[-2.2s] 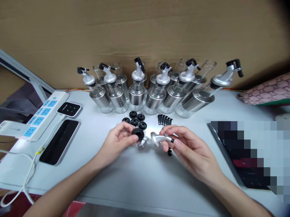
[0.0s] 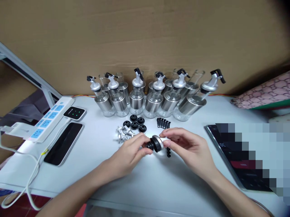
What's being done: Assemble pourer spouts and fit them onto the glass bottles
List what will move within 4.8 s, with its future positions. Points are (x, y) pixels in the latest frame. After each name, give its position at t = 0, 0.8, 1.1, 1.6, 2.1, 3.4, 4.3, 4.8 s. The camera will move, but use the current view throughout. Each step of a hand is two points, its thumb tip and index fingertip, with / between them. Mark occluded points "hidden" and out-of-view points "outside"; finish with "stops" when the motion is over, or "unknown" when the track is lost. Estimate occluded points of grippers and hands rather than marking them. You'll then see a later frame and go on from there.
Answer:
silver pourer spout with black tip: (160, 143) (159, 144) (158, 144) (155, 140) (162, 132) (157, 137) (157, 139) (157, 141)
black ribbed rubber stopper: (153, 144) (151, 144) (151, 145) (152, 146) (161, 137) (164, 135) (164, 138) (164, 142)
left hand: (150, 147)/(152, 152) (151, 148)/(149, 143) (148, 147)/(149, 144) (150, 149)/(147, 135) (161, 143)/(160, 132) (155, 142)/(153, 138) (157, 139)/(154, 145) (158, 139)/(157, 146)
right hand: (162, 140)/(162, 137) (161, 142)/(161, 139) (160, 143)/(159, 139) (161, 142)/(156, 140) (164, 141)/(159, 133) (166, 131)/(162, 131) (167, 137)/(161, 134) (169, 135)/(155, 140)

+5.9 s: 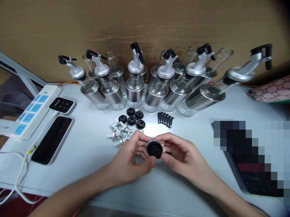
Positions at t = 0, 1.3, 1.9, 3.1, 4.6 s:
silver pourer spout with black tip: (155, 143) (156, 142) (149, 137) (149, 143) (151, 146)
black ribbed rubber stopper: (155, 151) (157, 152) (149, 147) (146, 151) (146, 153)
black plastic lever lid: (171, 122) (171, 122) (171, 122) (176, 122) (159, 136)
left hand: (160, 161)/(152, 146) (152, 157)/(154, 141) (153, 153)/(158, 141) (150, 153)/(149, 133) (149, 155)/(159, 127)
right hand: (156, 154)/(153, 144) (160, 156)/(159, 145) (163, 145)/(156, 139) (176, 127)/(180, 129) (163, 146)/(164, 147)

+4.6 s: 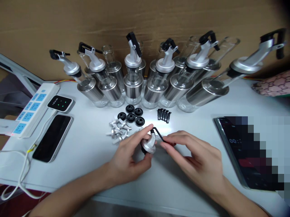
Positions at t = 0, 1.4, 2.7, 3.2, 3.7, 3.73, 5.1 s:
silver pourer spout with black tip: (150, 143) (149, 148) (146, 154) (145, 151) (144, 154) (144, 155) (163, 165)
black ribbed rubber stopper: (145, 151) (143, 155) (139, 162) (138, 160) (137, 162) (136, 163) (152, 161)
black plastic lever lid: (158, 133) (157, 139) (156, 144) (150, 140) (151, 145) (151, 146) (178, 165)
left hand: (148, 153)/(158, 124) (146, 158)/(156, 130) (148, 166)/(158, 135) (149, 164)/(152, 133) (154, 169)/(153, 136) (155, 170)/(154, 136) (157, 172)/(165, 148)
right hand: (163, 143)/(163, 144) (164, 151)/(159, 147) (160, 153)/(157, 151) (157, 158)/(150, 148) (161, 165)/(148, 149) (162, 165)/(149, 149) (186, 169)/(172, 162)

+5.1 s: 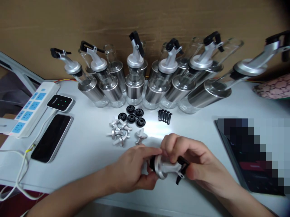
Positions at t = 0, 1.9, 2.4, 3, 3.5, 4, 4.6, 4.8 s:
silver pourer spout with black tip: (165, 168) hidden hidden hidden (179, 101) (165, 113) (161, 111) (159, 109)
black ribbed rubber stopper: (153, 164) hidden hidden hidden (175, 113) (163, 123) (158, 120) (157, 118)
black plastic lever lid: (182, 169) hidden hidden hidden (191, 81) (177, 88) (163, 95) (161, 95)
glass bottle with steel sleeve: (213, 69) (211, 72) (195, 103) (157, 178) (152, 160) (151, 160) (147, 160) (147, 158)
left hand: (159, 174)/(167, 150) (164, 204)/(163, 195) (157, 186)/(166, 182) (159, 202)/(158, 149) (159, 199)/(160, 154) (157, 198)/(160, 150) (158, 191)/(156, 156) (158, 190)/(156, 150)
right hand: (189, 173)/(174, 165) (223, 48)/(227, 49) unknown

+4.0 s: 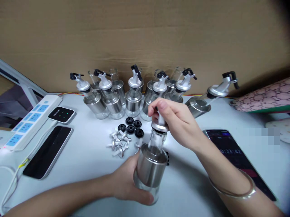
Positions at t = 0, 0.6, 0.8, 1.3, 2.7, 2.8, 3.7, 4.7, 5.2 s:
silver pourer spout with black tip: (160, 124) (157, 122) (155, 120) (145, 114) (145, 123) (143, 121) (285, 67) (209, 70) (204, 67)
black ribbed rubber stopper: (159, 131) (155, 129) (154, 128) (144, 122) (144, 130) hidden hidden (203, 77) (199, 74)
black plastic lever lid: (168, 105) (157, 110) (156, 109) (146, 105) (147, 115) (145, 114) outside (217, 60) (211, 57)
glass bottle with steel sleeve: (151, 167) (148, 167) (147, 165) (143, 159) (140, 166) (143, 166) (231, 116) (192, 94) (191, 86)
left hand: (158, 207)/(158, 160) (158, 199)/(155, 165) (159, 197)/(155, 160) (152, 182)/(146, 158) (155, 191)/(149, 158) (159, 193)/(152, 154) (153, 177)/(157, 167) (152, 178)/(158, 178) (152, 178)/(158, 179)
right hand: (153, 101)/(149, 120) (154, 99)/(155, 117) (152, 95)/(153, 115) (149, 99)/(142, 116) (145, 119)/(138, 123) (133, 126)/(135, 127) (230, 80)/(242, 85) (206, 76)/(216, 66) (187, 82)/(189, 84)

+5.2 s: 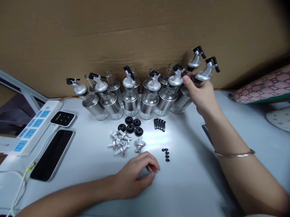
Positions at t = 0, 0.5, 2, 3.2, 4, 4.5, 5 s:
silver pourer spout: (140, 145) (140, 145) (153, 149) (151, 147) (150, 148) (150, 148) (152, 152)
small black spout tip: (164, 149) (164, 149) hidden (163, 142) (157, 138) (156, 140) (159, 144)
left hand: (153, 174)/(159, 175) (149, 170)/(152, 181) (150, 142)/(151, 150) (155, 150)/(155, 149) (155, 150)/(153, 152) (154, 149)/(153, 153) (156, 153)/(153, 155)
right hand: (182, 78)/(185, 80) (158, 124)/(157, 133) (153, 143)/(146, 140) (162, 142)/(160, 144) (158, 138)/(156, 139) (157, 139)/(155, 139) (157, 138)/(151, 145)

